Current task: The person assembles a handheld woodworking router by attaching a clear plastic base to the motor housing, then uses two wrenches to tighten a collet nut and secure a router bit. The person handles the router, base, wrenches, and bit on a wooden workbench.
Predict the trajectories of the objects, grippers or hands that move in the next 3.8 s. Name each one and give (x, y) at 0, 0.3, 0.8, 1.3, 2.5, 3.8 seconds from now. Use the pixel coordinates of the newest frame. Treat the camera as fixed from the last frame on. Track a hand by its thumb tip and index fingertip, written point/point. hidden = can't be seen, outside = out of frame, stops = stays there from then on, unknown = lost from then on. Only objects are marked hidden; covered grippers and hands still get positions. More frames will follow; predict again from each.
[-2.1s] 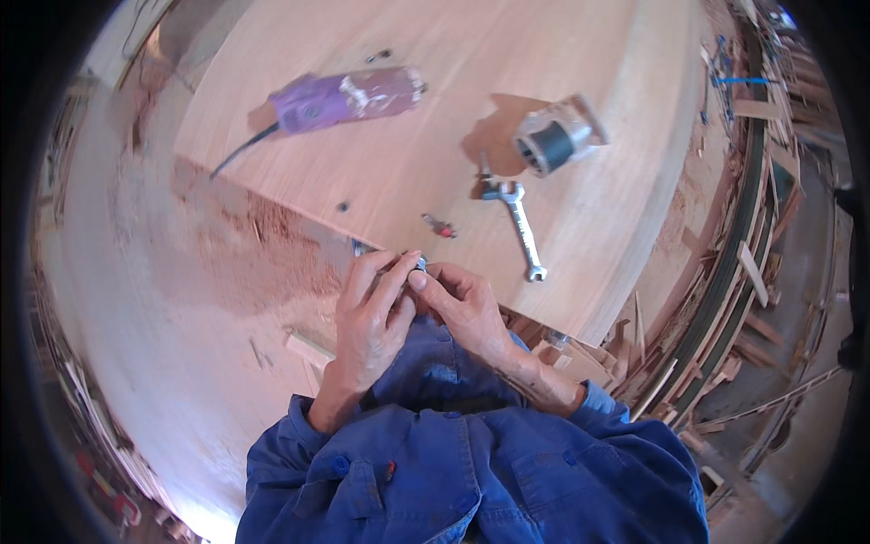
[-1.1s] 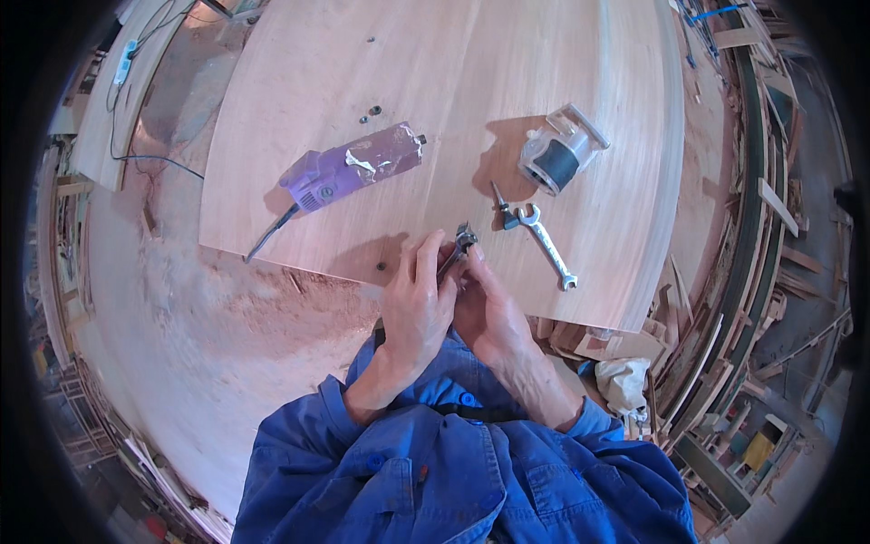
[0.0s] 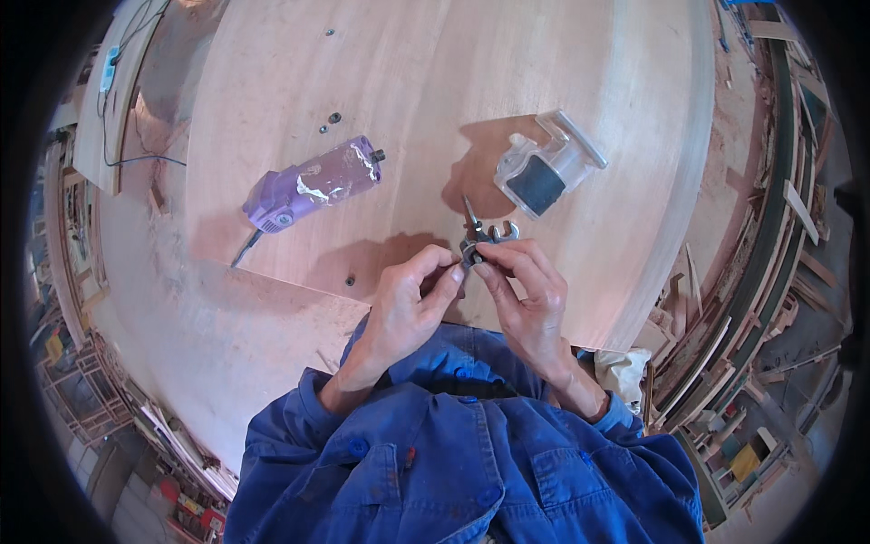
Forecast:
large silver open-end wrench: (506, 233) (506, 233) (506, 233) (528, 261) (443, 272) (479, 257)
small open-end wrench: (442, 271) (439, 265) hidden hidden hidden (327, 214)
metal router bit with collet nut: (470, 253) (465, 243) (445, 256) (425, 251) (432, 243) (359, 187)
left hand: (461, 272)/(458, 268) (461, 261)/(455, 247) (436, 272)/(441, 233) (421, 264)/(424, 234) (423, 258)/(422, 235) (353, 205)/(349, 175)
right hand: (483, 269)/(484, 246) (480, 256)/(480, 236) (459, 262)/(454, 248) (538, 284)/(551, 284) (442, 300)/(440, 317) (478, 287)/(453, 301)

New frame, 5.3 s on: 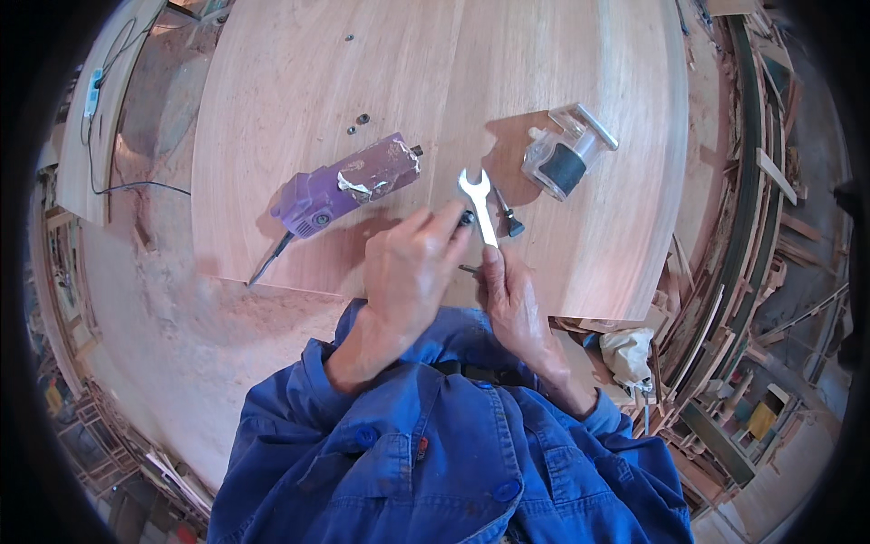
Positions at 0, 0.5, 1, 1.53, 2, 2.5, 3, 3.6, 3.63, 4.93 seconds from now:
large silver open-end wrench: (487, 231) (488, 231) (483, 232) (481, 245) (545, 247) (557, 243) stops
small open-end wrench: hidden hidden hidden hidden (423, 239) (435, 262) (438, 264) (423, 235) (424, 232) (396, 215)
metal router bit with collet nut: (466, 218) (468, 219) (466, 225) (459, 227) (464, 221) (491, 250) (497, 248) (516, 242) (516, 242) (499, 257)
left hand: (460, 230)/(454, 214) (464, 233)/(458, 214) (463, 234)/(458, 216) (463, 232)/(456, 218) (457, 239)/(459, 206) (477, 267)/(486, 225) (481, 270)/(490, 222) (444, 242)/(449, 214) (439, 238)/(445, 213) (479, 270)/(487, 243)
right hand: (492, 261)/(488, 281) (495, 258)/(486, 281) (486, 265)/(485, 287) (480, 263)/(482, 288) (543, 262)/(548, 276) (519, 254)/(496, 230) (514, 261)/(505, 234) (517, 263)/(523, 223) (517, 263)/(523, 223) (517, 263)/(502, 234)

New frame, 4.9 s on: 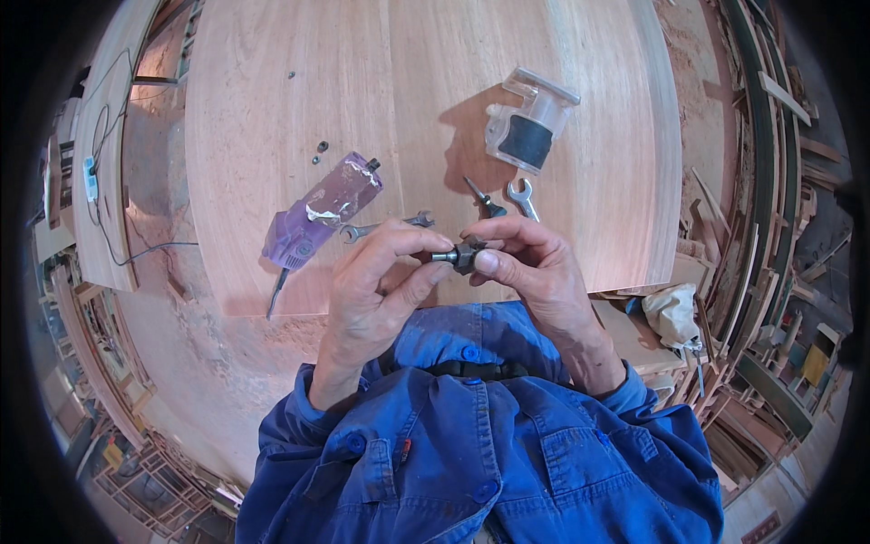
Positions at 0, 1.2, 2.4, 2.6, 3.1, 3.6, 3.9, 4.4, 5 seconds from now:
large silver open-end wrench: (527, 208) (527, 208) (527, 208) (527, 208) (527, 208) (527, 208) (527, 208) (560, 221) (513, 203)
metal router bit with collet nut: (461, 256) (455, 272) (459, 225) (455, 222) (473, 218) (457, 228) (455, 230) stops
left hand: (444, 272)/(442, 244) (444, 284)/(446, 247) (443, 237)/(449, 212) (446, 229)/(450, 210) (452, 230)/(456, 207) (445, 240)/(456, 211) (444, 241)/(453, 216) (438, 245)/(447, 223) (436, 243)/(445, 219)
right hand: (480, 258)/(464, 229) (468, 285)/(462, 247) (466, 240)/(470, 216) (462, 238)/(466, 214) (480, 233)/(481, 210) (463, 243)/(465, 218) (483, 243)/(488, 218) (540, 250)/(551, 247) (454, 239)/(465, 228)

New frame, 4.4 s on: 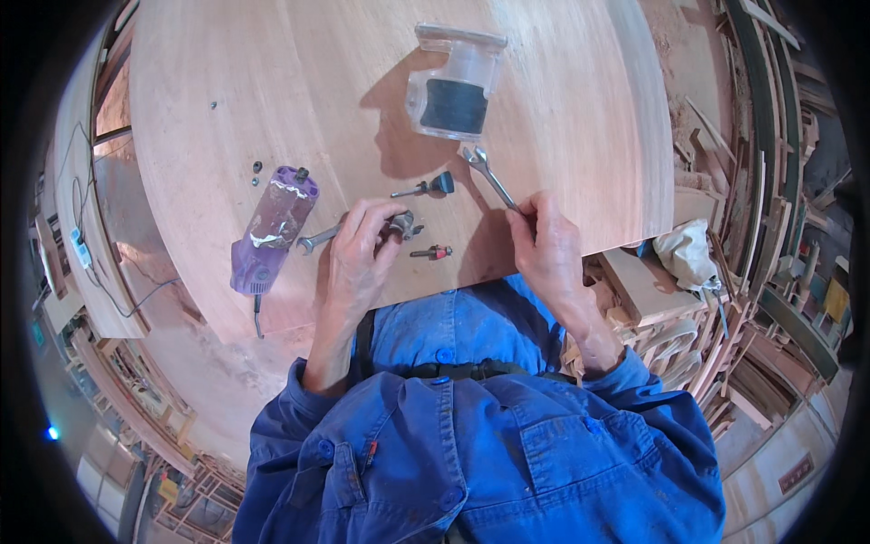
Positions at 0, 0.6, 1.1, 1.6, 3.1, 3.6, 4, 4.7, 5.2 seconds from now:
large silver open-end wrench: (506, 197) (431, 198) (412, 205) (394, 215) (430, 206) (436, 266) (407, 248) (391, 264) (399, 250)
small open-end wrench: (328, 234) (328, 234) (316, 243) (357, 241) (403, 238) (404, 246) (402, 245) (396, 245) (395, 239)
metal router bit with collet nut: (404, 224) (401, 219) (409, 210) (416, 200) (420, 218) (417, 228) (424, 215) (424, 210) (422, 202)
left hand: (396, 237)/(400, 214) (394, 236)/(396, 209) (380, 235)/(370, 210) (371, 245)/(363, 239) (412, 245)/(413, 246) (408, 253)/(416, 261) (415, 241)/(421, 256) (413, 237)/(418, 247) (411, 232)/(414, 245)
right hand: (511, 221)/(523, 216) (403, 233)/(419, 215) (412, 225)/(425, 215) (423, 198)/(427, 200) (465, 213)/(456, 202) (478, 274)/(461, 249) (457, 248)/(450, 233) (451, 251)/(445, 241) (455, 234)/(468, 236)

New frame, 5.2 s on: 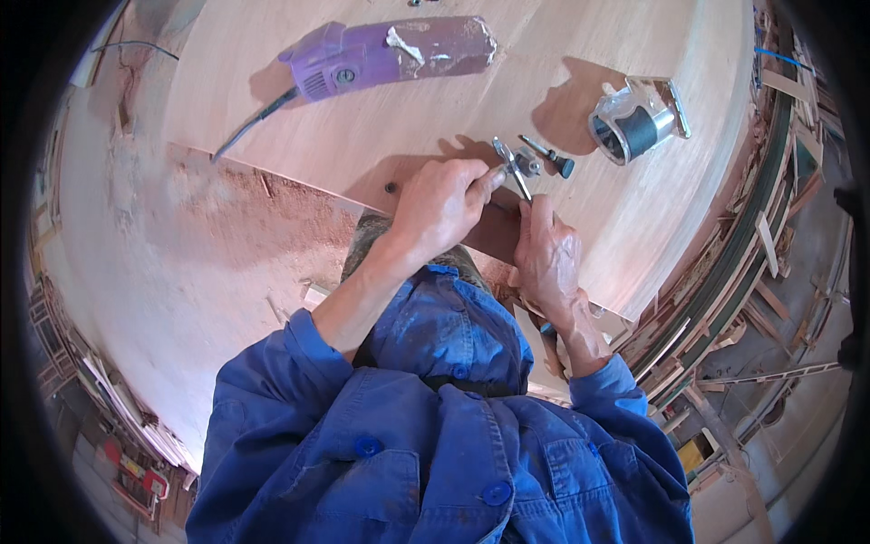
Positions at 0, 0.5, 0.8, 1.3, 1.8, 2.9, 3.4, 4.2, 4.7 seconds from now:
large silver open-end wrench: (521, 184) (529, 177) (544, 190) (607, 207) (530, 182) (558, 205) (541, 216) (586, 150) (591, 133)
small open-end wrench: (496, 171) (502, 173) (498, 172) (495, 169) (505, 165) (497, 167) (504, 164) (505, 160) (478, 183)
metal router bit with collet nut: (526, 163) (532, 161) (525, 159) (524, 157) (532, 155) (523, 156) (528, 154) (528, 156) (558, 160)
right hand: (524, 209)/(532, 219) (531, 205)/(539, 213) (533, 216)/(538, 203) (550, 237)/(558, 222) (532, 211)/(544, 218) (548, 234)/(553, 240) (540, 245)/(545, 250) (548, 175)/(562, 165) (581, 157)/(577, 160)

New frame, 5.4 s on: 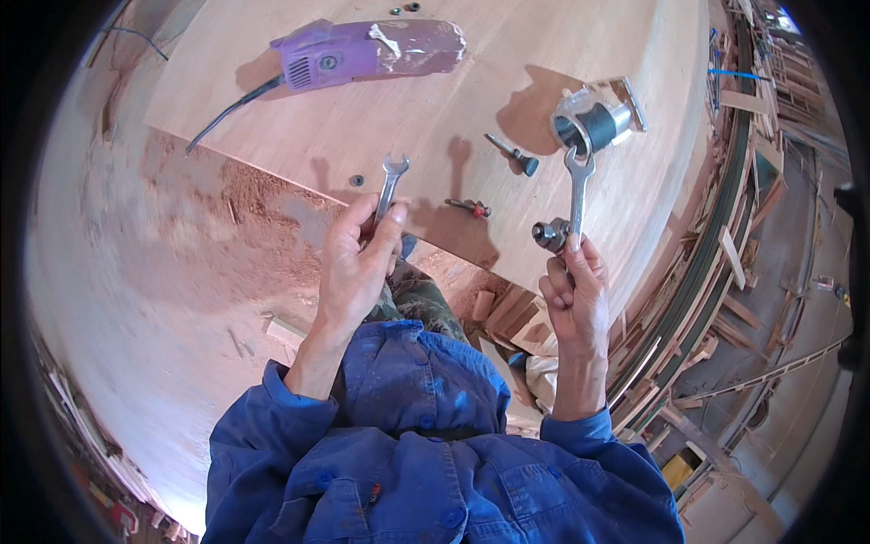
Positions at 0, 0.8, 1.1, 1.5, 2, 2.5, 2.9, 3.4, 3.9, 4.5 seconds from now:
large silver open-end wrench: (576, 214) (553, 281) (549, 309) (492, 385) (395, 410) (382, 479) (421, 469) (496, 448) (532, 459) (567, 456)
small open-end wrench: (386, 197) (480, 314) (494, 320) (451, 381) (347, 394) (357, 425) (478, 367) (542, 335) (579, 388) (557, 380)
metal router bit with collet nut: (551, 234) (519, 304) (516, 331) (459, 394) (362, 413) (360, 477) (406, 468) (495, 441) (526, 455) (540, 461)
small square wooden block: hidden hidden hidden hidden (547, 335) (547, 335) (547, 335) (547, 333) (581, 402) (594, 378)
left hand: (401, 209)/(411, 207) (497, 324)/(495, 304) (500, 342)/(501, 325) (445, 397)/(443, 383) (351, 412)/(352, 403) (362, 436)/(354, 432) (479, 373)/(471, 365) (539, 340)/(550, 324) (572, 411)/(578, 380) (562, 408)/(581, 349)
right hand: (575, 238)/(560, 230) (542, 309)/(535, 310) (539, 334)/(531, 336) (472, 398)/(471, 390) (376, 420)/(376, 412) (365, 483)/(365, 477) (409, 472)/(409, 469) (499, 443)/(493, 453) (527, 460)/(526, 460) (550, 464)/(551, 461)

